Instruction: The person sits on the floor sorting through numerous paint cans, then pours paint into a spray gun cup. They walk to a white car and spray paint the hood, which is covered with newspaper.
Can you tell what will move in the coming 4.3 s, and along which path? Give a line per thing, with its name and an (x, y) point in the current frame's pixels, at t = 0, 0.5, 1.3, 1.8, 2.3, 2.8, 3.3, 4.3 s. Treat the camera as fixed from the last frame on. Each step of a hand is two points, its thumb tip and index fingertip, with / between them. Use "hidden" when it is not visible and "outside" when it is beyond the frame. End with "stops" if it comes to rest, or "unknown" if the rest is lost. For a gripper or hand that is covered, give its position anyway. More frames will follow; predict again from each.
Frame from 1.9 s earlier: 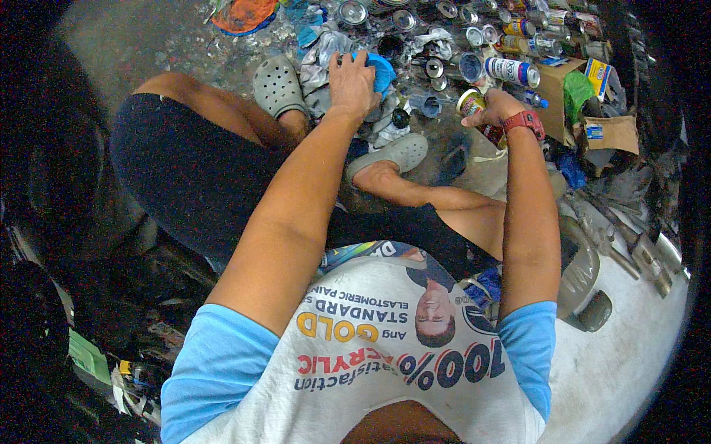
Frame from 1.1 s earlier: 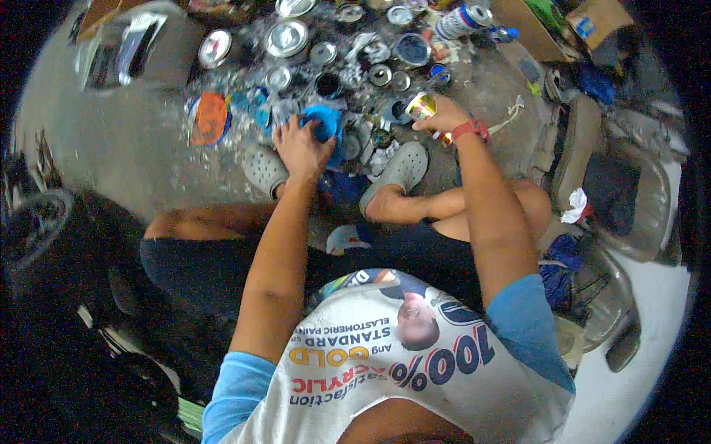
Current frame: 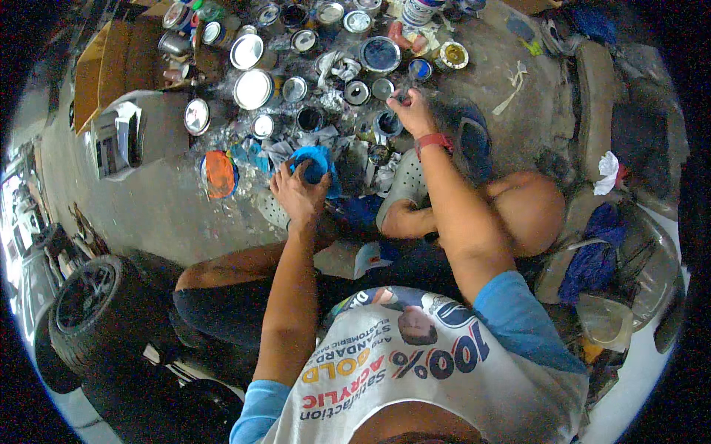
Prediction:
paint stirring stick: (398, 101) (397, 119) (398, 114) (397, 114) (393, 117) (390, 117) (395, 118) (397, 116)
right hand: (388, 101)/(395, 96) (394, 118)/(401, 123) (396, 113)/(399, 109) (397, 112)/(397, 106) (394, 117)/(390, 110) (392, 119)/(389, 115) (397, 121)/(393, 120) (400, 116)/(397, 113)

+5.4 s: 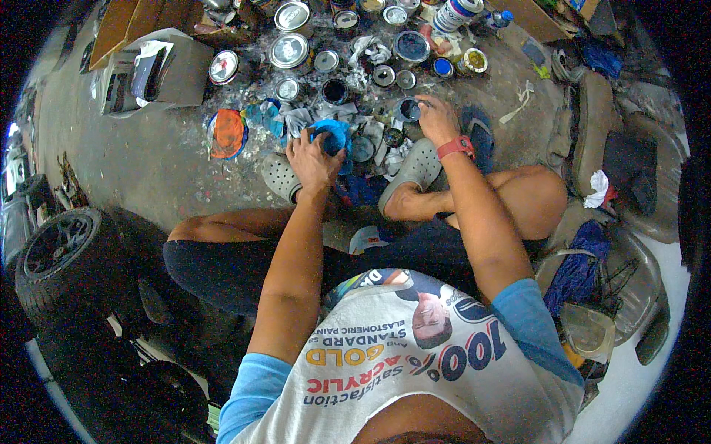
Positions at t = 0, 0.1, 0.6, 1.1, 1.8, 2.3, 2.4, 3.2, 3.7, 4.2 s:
paint stirring stick: (419, 103) (418, 105) (416, 105) (421, 106) (420, 104) (424, 102) (424, 103) (439, 98) (458, 108) (421, 46)
right hand: (419, 104)/(417, 101) (418, 105)/(414, 101) (417, 108)/(412, 103) (422, 106)/(416, 101) (420, 105)/(418, 104) (423, 104)/(420, 103) (427, 110)/(425, 111) (441, 91)/(437, 92) (481, 113)/(474, 115) (435, 56)/(427, 56)

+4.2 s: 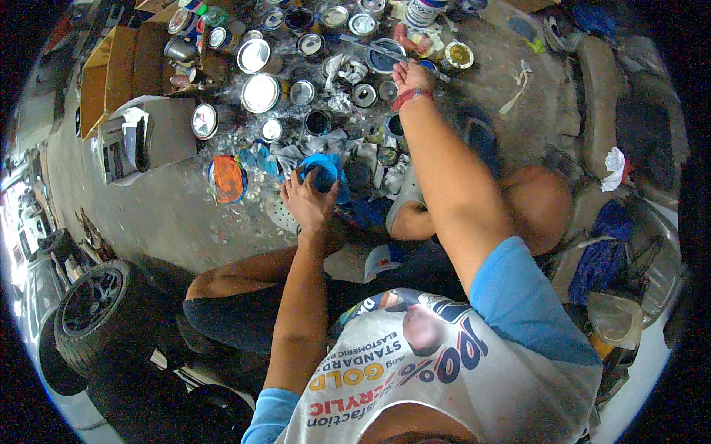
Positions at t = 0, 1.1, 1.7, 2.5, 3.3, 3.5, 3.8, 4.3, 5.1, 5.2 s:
plastic cup of gray-blue paint: (396, 125) (402, 117) (331, 167) (310, 172) (302, 179) (300, 179) (297, 183) (293, 188) (300, 180) (313, 169)
blue straining cloth: (323, 172) (315, 173) (315, 164) stops
left hand: (334, 183)/(316, 170) (325, 185)/(307, 174) (326, 180)/(308, 169) (329, 175)/(292, 157) stops
right hand: (412, 59)/(405, 60) (386, 121)/(415, 106) (340, 175)/(341, 136) (337, 173)/(308, 145) (333, 174)/(295, 151) (333, 175)/(293, 152) (332, 176)/(290, 156) (332, 180)/(285, 164) (328, 181)/(299, 152) (333, 176)/(322, 139)

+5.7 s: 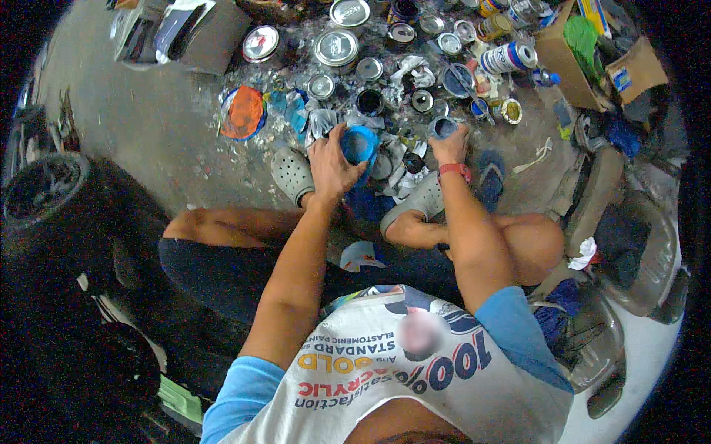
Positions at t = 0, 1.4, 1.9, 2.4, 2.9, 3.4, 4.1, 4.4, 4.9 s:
blue straining cloth: (359, 144) (360, 156) (356, 160) (366, 161) (370, 162) (397, 152) (442, 135) stops
spray gun with metal cup: hidden hidden (352, 148) (351, 152) (352, 151) (357, 141) (301, 115) (365, 77) (358, 65)
round silver spray gun lid: (381, 168) (381, 168) (381, 168) (381, 168) (381, 168) (381, 168) (381, 168) (356, 160) (185, 122)
left hand: (362, 162)/(343, 125) (353, 157)/(340, 137) (340, 161)/(339, 153) (344, 155)/(342, 157) (345, 168)/(325, 144) (346, 162)/(332, 141) (292, 147)/(298, 134) (353, 114)/(361, 102) (342, 95)/(316, 67)
right hand: (429, 134)/(458, 121) (373, 153)/(380, 148) (376, 154)/(375, 150) (354, 169)/(372, 154) (367, 169)/(382, 151) (407, 144)/(413, 136) (395, 138)/(400, 123) (364, 170)/(363, 158) (403, 183)/(424, 134)

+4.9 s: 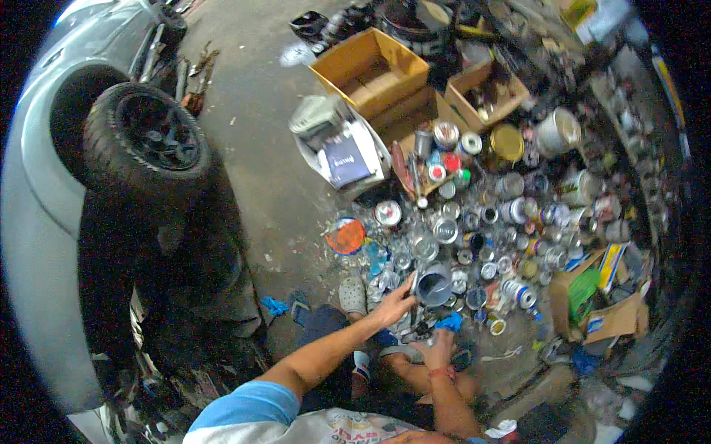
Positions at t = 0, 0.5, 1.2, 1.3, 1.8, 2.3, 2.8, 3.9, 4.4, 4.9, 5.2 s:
spray gun with metal cup: (431, 289) (297, 308) (161, 138) (152, 107) (158, 29) outside outside outside stops
round silver spray gun lid: (380, 317) (295, 292) (114, 84) (115, 60) (139, 4) outside outside outside stops
left hand: (414, 301)/(412, 273) (267, 332)/(271, 295) (146, 146)/(165, 138) (139, 115)/(157, 110) (149, 34)/(159, 33) outside outside outside stops
right hand: (412, 346)/(438, 328) (261, 325)/(344, 268) (112, 111)/(126, 79) (113, 80)/(124, 57) (138, 13)/(142, 5) outside outside outside outside outside outside

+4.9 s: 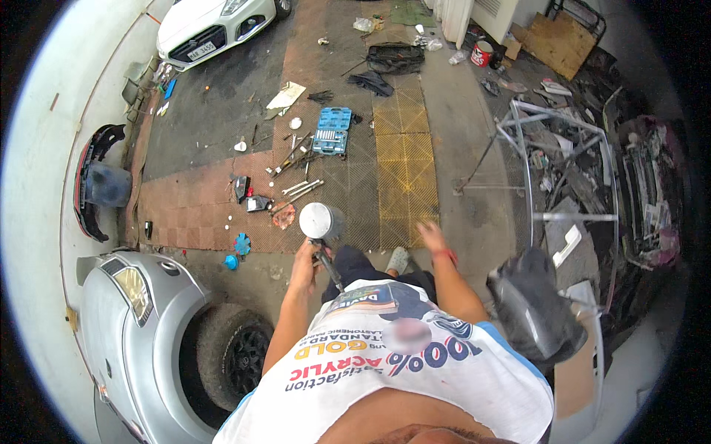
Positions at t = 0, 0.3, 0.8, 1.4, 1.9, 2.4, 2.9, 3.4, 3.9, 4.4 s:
spray gun with metal cup: (320, 233) (309, 139) (296, 39) outside outside outside outside outside outside outside
round silver spray gun lid: (315, 220) (305, 131) (292, 37) outside outside outside outside outside outside outside
left hand: (318, 244)/(323, 239) (307, 151)/(312, 149) (292, 44)/(297, 44) outside outside outside outside outside outside outside
right hand: (421, 226)/(429, 223) (382, 103)/(386, 93) (442, 154)/(450, 162) outside (359, 22)/(365, 27) outside outside outside outside outside

